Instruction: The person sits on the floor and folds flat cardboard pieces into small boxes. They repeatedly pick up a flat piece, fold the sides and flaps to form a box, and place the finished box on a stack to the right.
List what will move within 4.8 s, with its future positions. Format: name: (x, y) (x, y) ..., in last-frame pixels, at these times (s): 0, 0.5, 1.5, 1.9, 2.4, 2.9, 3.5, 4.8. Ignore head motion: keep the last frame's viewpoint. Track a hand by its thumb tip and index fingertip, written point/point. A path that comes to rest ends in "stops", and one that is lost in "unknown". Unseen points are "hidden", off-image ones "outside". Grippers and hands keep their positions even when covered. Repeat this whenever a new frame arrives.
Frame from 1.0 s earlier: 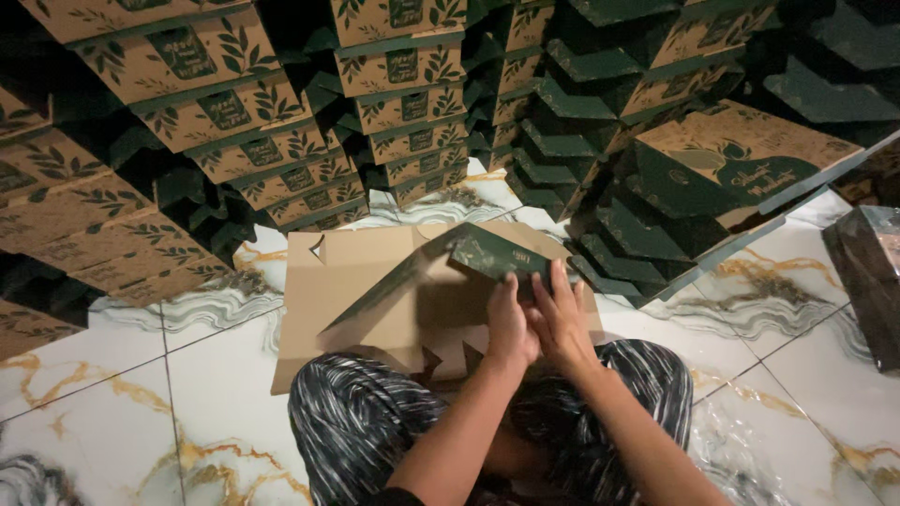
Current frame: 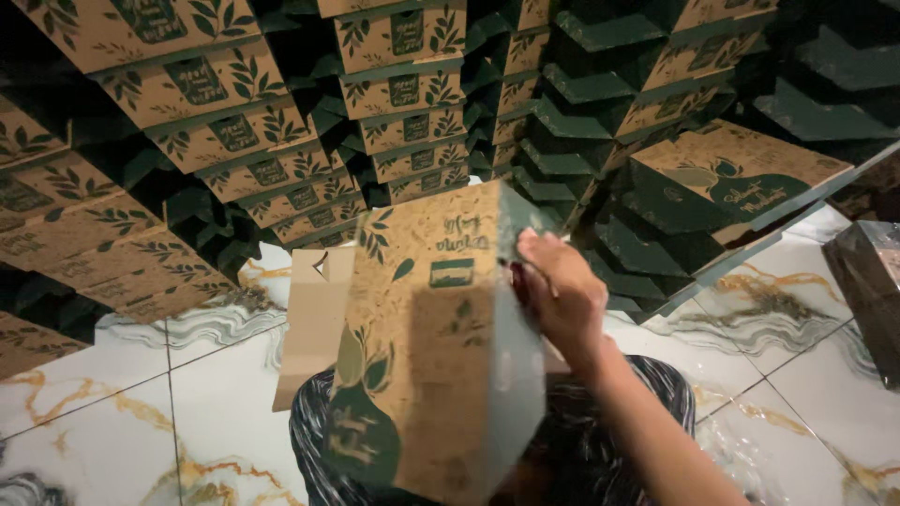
brown and green leaf-printed cardboard box: (436, 337) (434, 347) (497, 282) (506, 307) (486, 303) (479, 304) (478, 300) (754, 157)
left hand: (461, 324)/(466, 307) (447, 326)/(456, 305) (473, 194)/(450, 162) (490, 317)/(482, 308) (474, 351)/(451, 306) (457, 363)/(451, 302) (460, 353)/(451, 305) (694, 283)/(690, 232)
right hand: (531, 261)/(525, 246) (509, 279)/(506, 260) (526, 300)/(525, 299) (609, 293)/(607, 282) (520, 310)/(529, 274) (511, 362)/(511, 309) (504, 346)/(499, 307) (857, 160)/(848, 138)

